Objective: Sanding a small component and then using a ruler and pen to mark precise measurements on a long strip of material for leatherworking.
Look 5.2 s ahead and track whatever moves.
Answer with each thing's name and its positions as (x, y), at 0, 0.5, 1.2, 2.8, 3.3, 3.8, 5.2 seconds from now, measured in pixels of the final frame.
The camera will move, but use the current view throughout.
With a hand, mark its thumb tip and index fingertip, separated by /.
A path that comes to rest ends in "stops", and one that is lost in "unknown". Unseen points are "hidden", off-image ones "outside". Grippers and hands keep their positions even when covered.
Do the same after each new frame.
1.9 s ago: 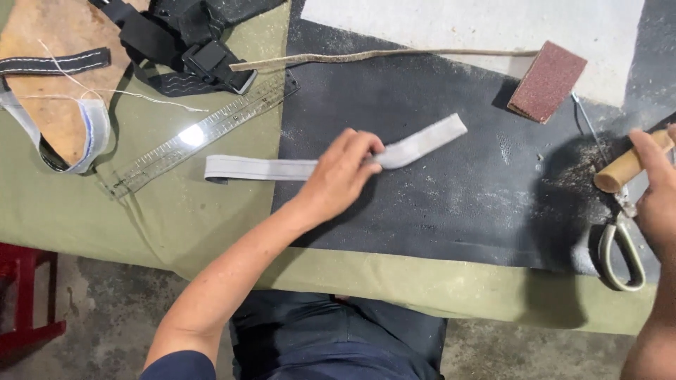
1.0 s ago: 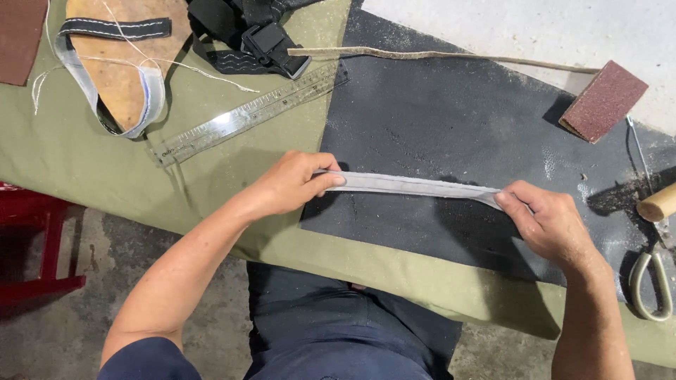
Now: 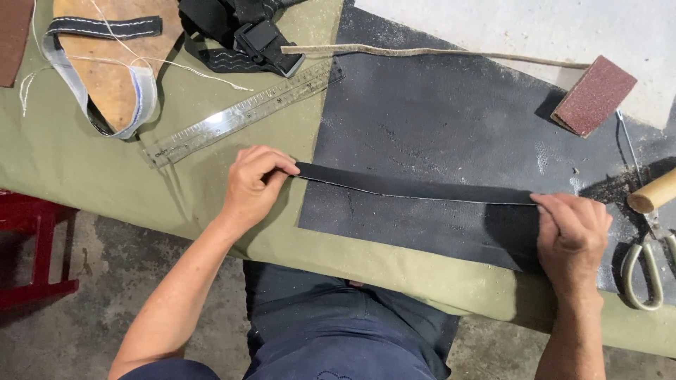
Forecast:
long leather strip, white on one side and black on the other: (414, 190) (417, 185) (425, 185) (423, 189) (423, 189) (420, 190) (463, 204)
clear plastic ruler: (244, 113) (244, 113) (244, 113) (252, 118) (377, 197) (394, 186) (394, 205)
blue and white pen: hidden outside outside hidden (472, 222) (517, 202) (503, 213)
left hand: (285, 168)/(294, 172) (290, 156)/(298, 150) (289, 154)/(291, 147) (248, 127)/(254, 116) (369, 190)/(377, 182) (385, 195)/(395, 171) (289, 173)/(261, 158)
right hand: (548, 204)/(535, 200) (559, 214)/(564, 211) outside unknown

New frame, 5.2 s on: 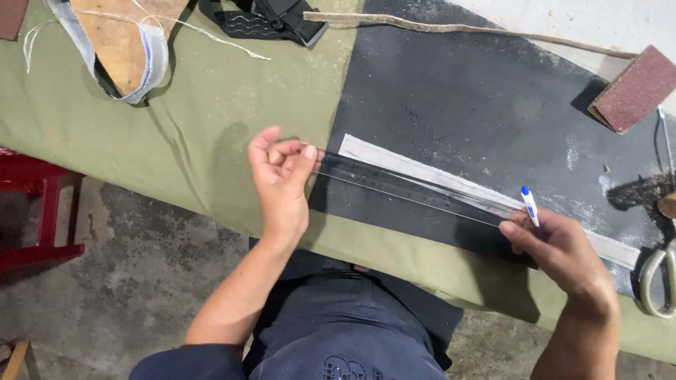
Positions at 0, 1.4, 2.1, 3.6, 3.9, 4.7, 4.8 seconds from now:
clear plastic ruler: (414, 192) (410, 171) (403, 164) (397, 162) stops
blue and white pen: (531, 209) (516, 206) (623, 171) (414, 131) (429, 126) (426, 120) (436, 118)
left hand: (309, 150)/(281, 132) (347, 165)/(362, 157) (390, 206)/(386, 162) (390, 208)/(390, 165) stops
right hand: (506, 229)/(510, 239) (494, 220)/(521, 243) (597, 168)/(569, 190) (392, 124)/(387, 127) (427, 115)/(420, 111) (412, 112)/(431, 94) (425, 109)/(431, 105)

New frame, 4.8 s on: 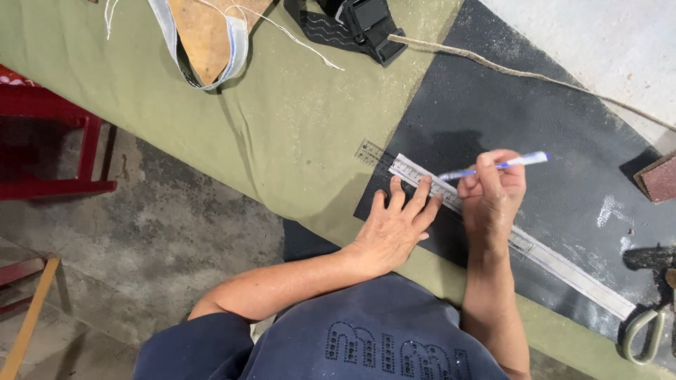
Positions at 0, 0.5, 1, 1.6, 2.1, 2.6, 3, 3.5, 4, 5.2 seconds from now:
clear plastic ruler: (444, 195) (442, 197) (441, 196) (445, 197) (447, 197) (449, 197) (451, 199) (450, 196) (452, 198) (459, 202)
blue and white pen: (493, 166) (458, 182) (450, 179) (470, 190) (475, 204) (501, 219) (490, 216) (516, 230) (506, 234) (550, 257)
left hand: (425, 234)/(438, 199) (427, 234)/(438, 199) (427, 233)/(436, 200) (428, 234)/(441, 199) (427, 234)/(444, 203) (438, 241)/(445, 205) (448, 253)/(455, 211) (451, 260)/(459, 214) (455, 258)/(468, 218) (462, 273)/(479, 237)
right hand: (485, 156)/(491, 151) (442, 170)/(440, 165) (430, 167)/(428, 164) (452, 175)/(448, 176) (457, 187)/(453, 189) (482, 200)/(475, 201) (471, 199)/(468, 200) (497, 208)/(489, 213) (490, 212)/(486, 216) (512, 255)/(530, 244)

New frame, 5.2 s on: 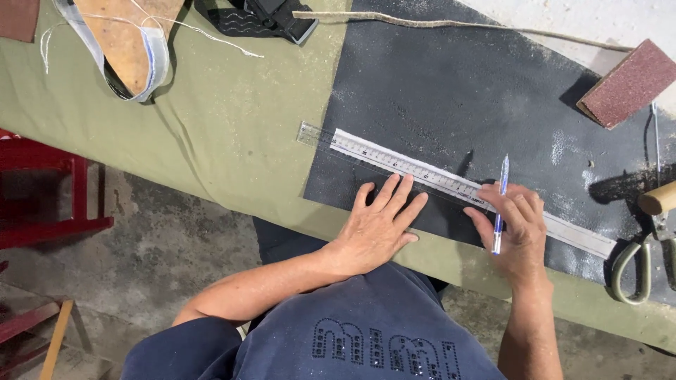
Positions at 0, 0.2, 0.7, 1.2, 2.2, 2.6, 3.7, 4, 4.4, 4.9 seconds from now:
long leather strip, white on one side and black on the other: (470, 192) (470, 192) (470, 192) (470, 192) (470, 192) (470, 192) (470, 192) (470, 192) (473, 194) (454, 185)
clear plastic ruler: (401, 167) (403, 168) (404, 167) (403, 166) (401, 168) (401, 167) (406, 170) (409, 177) (465, 184) (483, 191)
blue and white pen: (501, 204) (503, 205) (497, 208) (475, 196) (471, 200) (483, 198) (476, 201) (478, 200) (563, 240) (582, 258)
left hand: (416, 237)/(425, 196) (419, 239)/(430, 198) (426, 245)/(437, 204) (427, 248)/(436, 205) (423, 248)/(434, 206) (424, 249)/(436, 206) (360, 169)/(374, 144) (365, 155)/(374, 126) (346, 151)/(344, 126) (328, 148)/(330, 118)
right hand: (465, 210)/(478, 194) (470, 211)/(481, 198) (501, 204)/(474, 185) (458, 183)/(451, 174) (448, 183)/(444, 177) (459, 182)/(453, 182) (452, 206)/(457, 192) (450, 208)/(460, 200) (539, 227)/(543, 231) (561, 246)/(568, 252)

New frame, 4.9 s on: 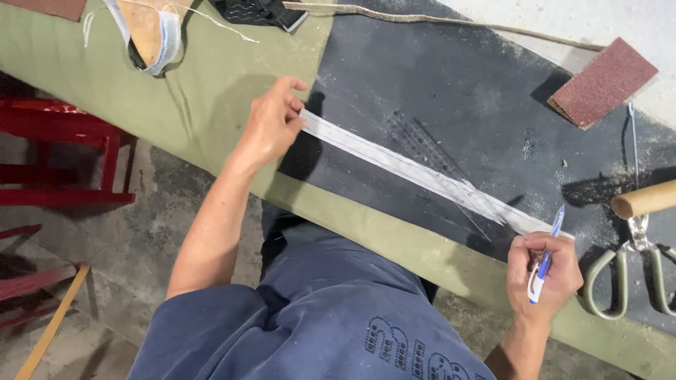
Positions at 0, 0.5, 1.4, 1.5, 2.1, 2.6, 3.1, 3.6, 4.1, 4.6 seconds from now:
long leather strip, white on one side and black on the other: (433, 179) (401, 166) stops
clear plastic ruler: (454, 182) (416, 189) (410, 166) (410, 166) (407, 162) (405, 160) (402, 157) stops
blue and white pen: (546, 255) (508, 225) (489, 213) (489, 213) (475, 198) (448, 182) (402, 143) (399, 134) (402, 139) (441, 166)
left hand: (302, 121)/(305, 92) (330, 134)/(335, 135) (352, 161)/(359, 151) (353, 162)/(361, 149) (359, 166)/(365, 149) stops
right hand: (528, 242)/(532, 248) (503, 224)/(491, 226) (453, 208)/(474, 205) (452, 208)/(474, 204) (447, 194)/(463, 177) (416, 187)/(434, 171) (378, 130)/(375, 127) (375, 121)/(375, 126) (378, 125)/(378, 133) (417, 145)/(417, 156)

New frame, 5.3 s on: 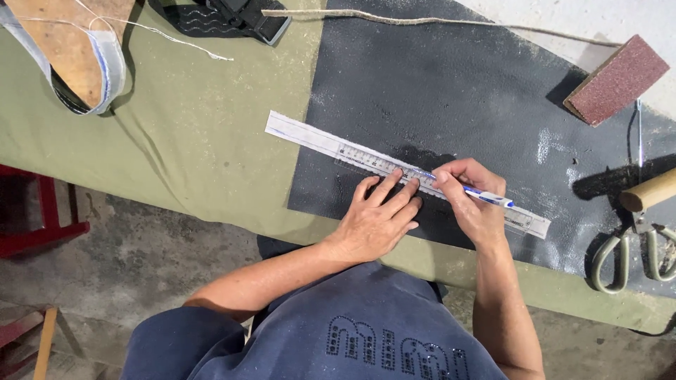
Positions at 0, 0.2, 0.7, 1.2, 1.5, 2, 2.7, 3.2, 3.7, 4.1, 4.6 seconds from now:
blue and white pen: (467, 190) (484, 196) (499, 201) (548, 237) (494, 206) (494, 205) (508, 210) (580, 241) (531, 224) (516, 214) (545, 220)
left hand: (418, 224)/(420, 200) (419, 223)/(419, 200) (419, 224)/(419, 201) (433, 235)/(441, 210) (439, 237)/(443, 208) (439, 236)/(442, 209) (438, 236)/(441, 209) (443, 236)/(446, 211) (465, 253)/(473, 221) stops
right hand: (438, 170)/(434, 176) (451, 177)/(449, 185) (465, 180)/(464, 185) (528, 214)/(528, 201) (467, 187)/(465, 184) (467, 185)/(464, 189) (479, 189)/(476, 195) (562, 216)/(554, 216) (504, 201)/(500, 200) (487, 192)/(482, 196) (514, 198)/(510, 202)

